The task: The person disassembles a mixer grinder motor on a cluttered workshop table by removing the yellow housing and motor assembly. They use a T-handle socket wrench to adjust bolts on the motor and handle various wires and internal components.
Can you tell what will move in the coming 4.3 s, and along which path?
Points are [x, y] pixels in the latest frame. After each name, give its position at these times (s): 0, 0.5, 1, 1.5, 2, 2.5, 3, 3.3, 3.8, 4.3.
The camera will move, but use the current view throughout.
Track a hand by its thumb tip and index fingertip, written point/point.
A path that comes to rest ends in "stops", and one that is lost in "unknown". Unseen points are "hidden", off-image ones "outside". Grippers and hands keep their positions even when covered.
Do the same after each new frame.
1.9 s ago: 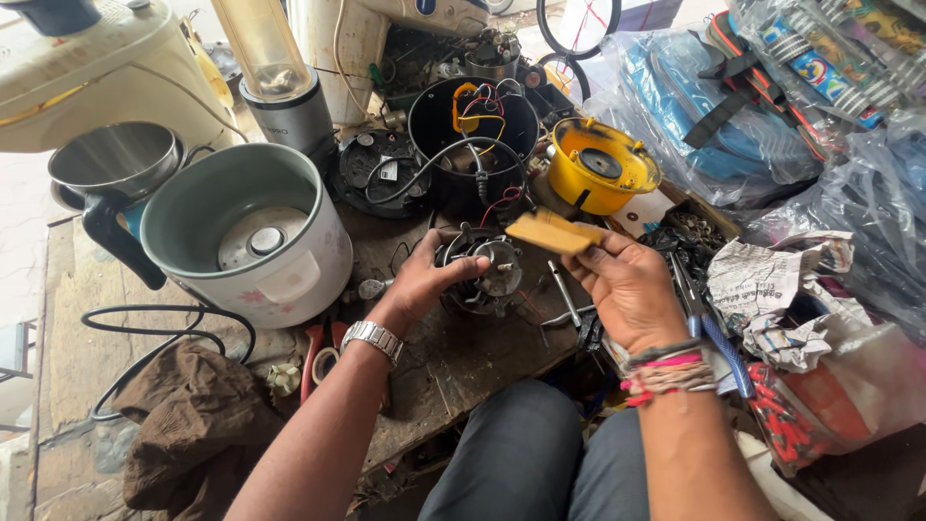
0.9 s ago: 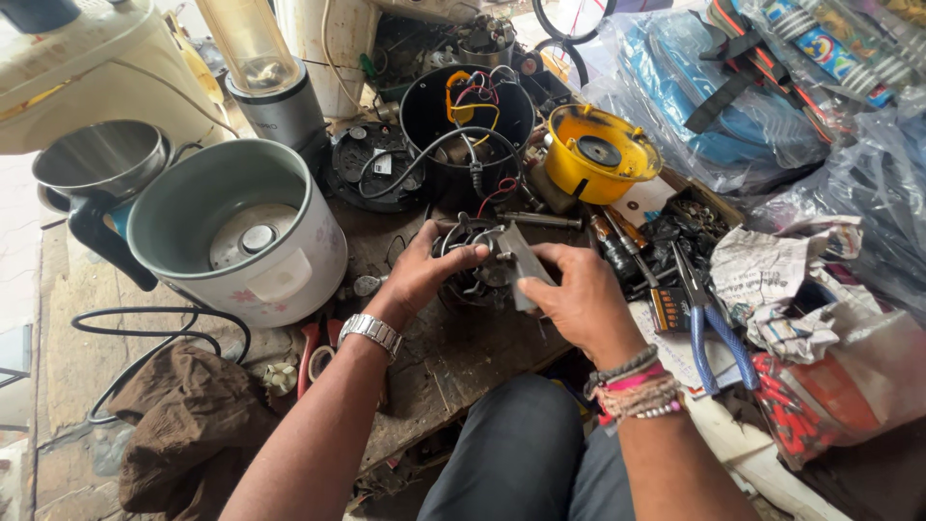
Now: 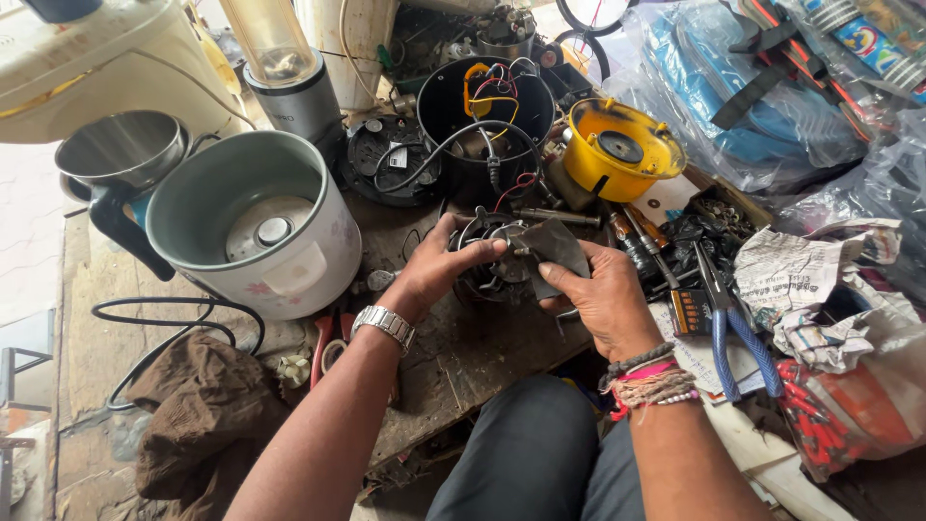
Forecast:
metal mixer grinder motor: [493, 262] [488, 256] [489, 257] [487, 262] [467, 256] [465, 258] [463, 259] [468, 258] [465, 258] [461, 262]
gray sandpaper with yellow backing: [556, 258] [545, 253] [535, 254] [574, 245] [568, 250] [534, 286] [553, 283] [523, 271] [501, 282] [496, 285]
left hand: [499, 245]/[480, 224] [495, 243]/[476, 223] [498, 246]/[479, 226] [487, 250]/[466, 225] [481, 271]/[459, 211] [489, 257]/[466, 218] stops
right hand: [540, 264]/[535, 245] [533, 263]/[528, 249] [525, 264]/[522, 251] [565, 251]/[572, 218] [562, 269]/[562, 233] [531, 284]/[533, 255] [556, 276]/[564, 262] [528, 279]/[533, 262] [483, 293]/[502, 281] [484, 289]/[502, 277]

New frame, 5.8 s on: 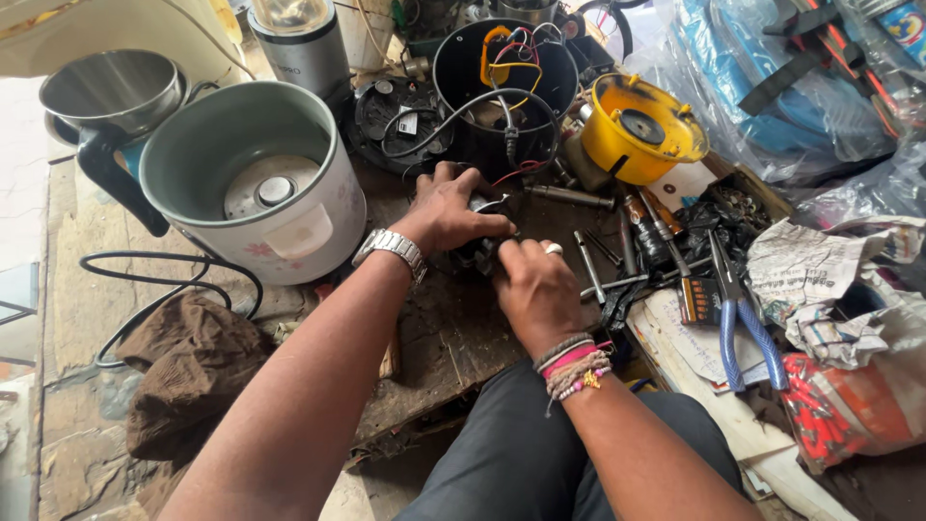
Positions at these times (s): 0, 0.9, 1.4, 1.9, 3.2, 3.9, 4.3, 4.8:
gray sandpaper with yellow backing: [505, 256] [508, 280] [508, 261] [506, 257] [502, 284] [512, 279] [504, 280] [495, 261]

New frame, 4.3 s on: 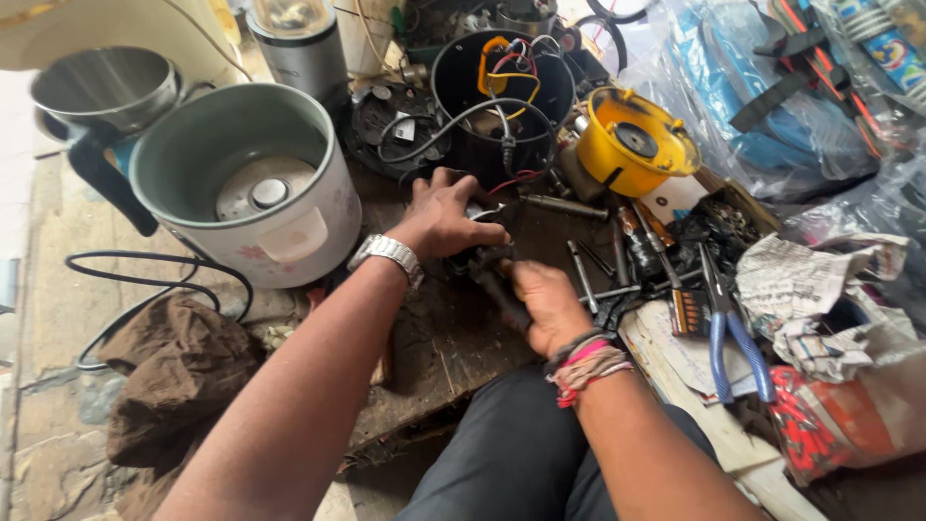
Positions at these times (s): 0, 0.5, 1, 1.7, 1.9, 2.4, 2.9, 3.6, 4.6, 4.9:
gray sandpaper with yellow backing: [502, 291] [493, 273] [502, 269] [541, 287] [521, 284] [501, 275] [497, 273] [504, 274] [496, 267] [498, 269]
right hand: [503, 264]/[502, 271] [498, 276]/[508, 272] [501, 277]/[507, 271] [524, 282]/[540, 285] [506, 281]/[522, 280] [500, 285]/[510, 282] [496, 281]/[506, 278] [499, 286]/[511, 284] [498, 277]/[505, 274] [500, 278]/[508, 272]

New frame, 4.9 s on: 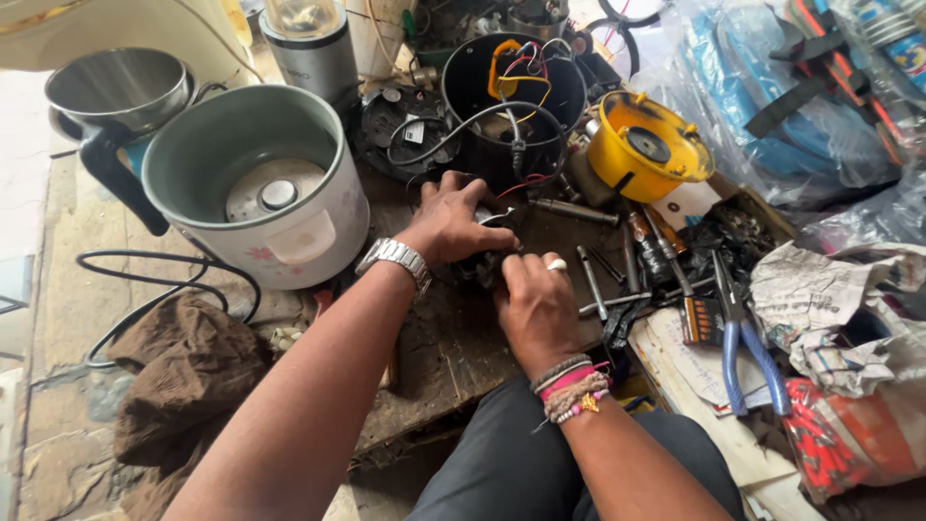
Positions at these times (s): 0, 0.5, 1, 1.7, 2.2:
metal mixer grinder motor: [480, 250] [477, 251] [477, 251] [483, 243] [504, 248]
gray sandpaper with yellow backing: [504, 269] [508, 272] [522, 282] [638, 260] [638, 260]
left hand: [507, 246]/[488, 202] [508, 245]/[490, 204] [505, 248]/[485, 208] [494, 221]/[493, 209] [489, 290]/[495, 205]
right hand: [505, 279]/[514, 273] [509, 277]/[516, 272] [525, 281]/[534, 271] [471, 282]/[517, 210] [510, 274]/[538, 207]

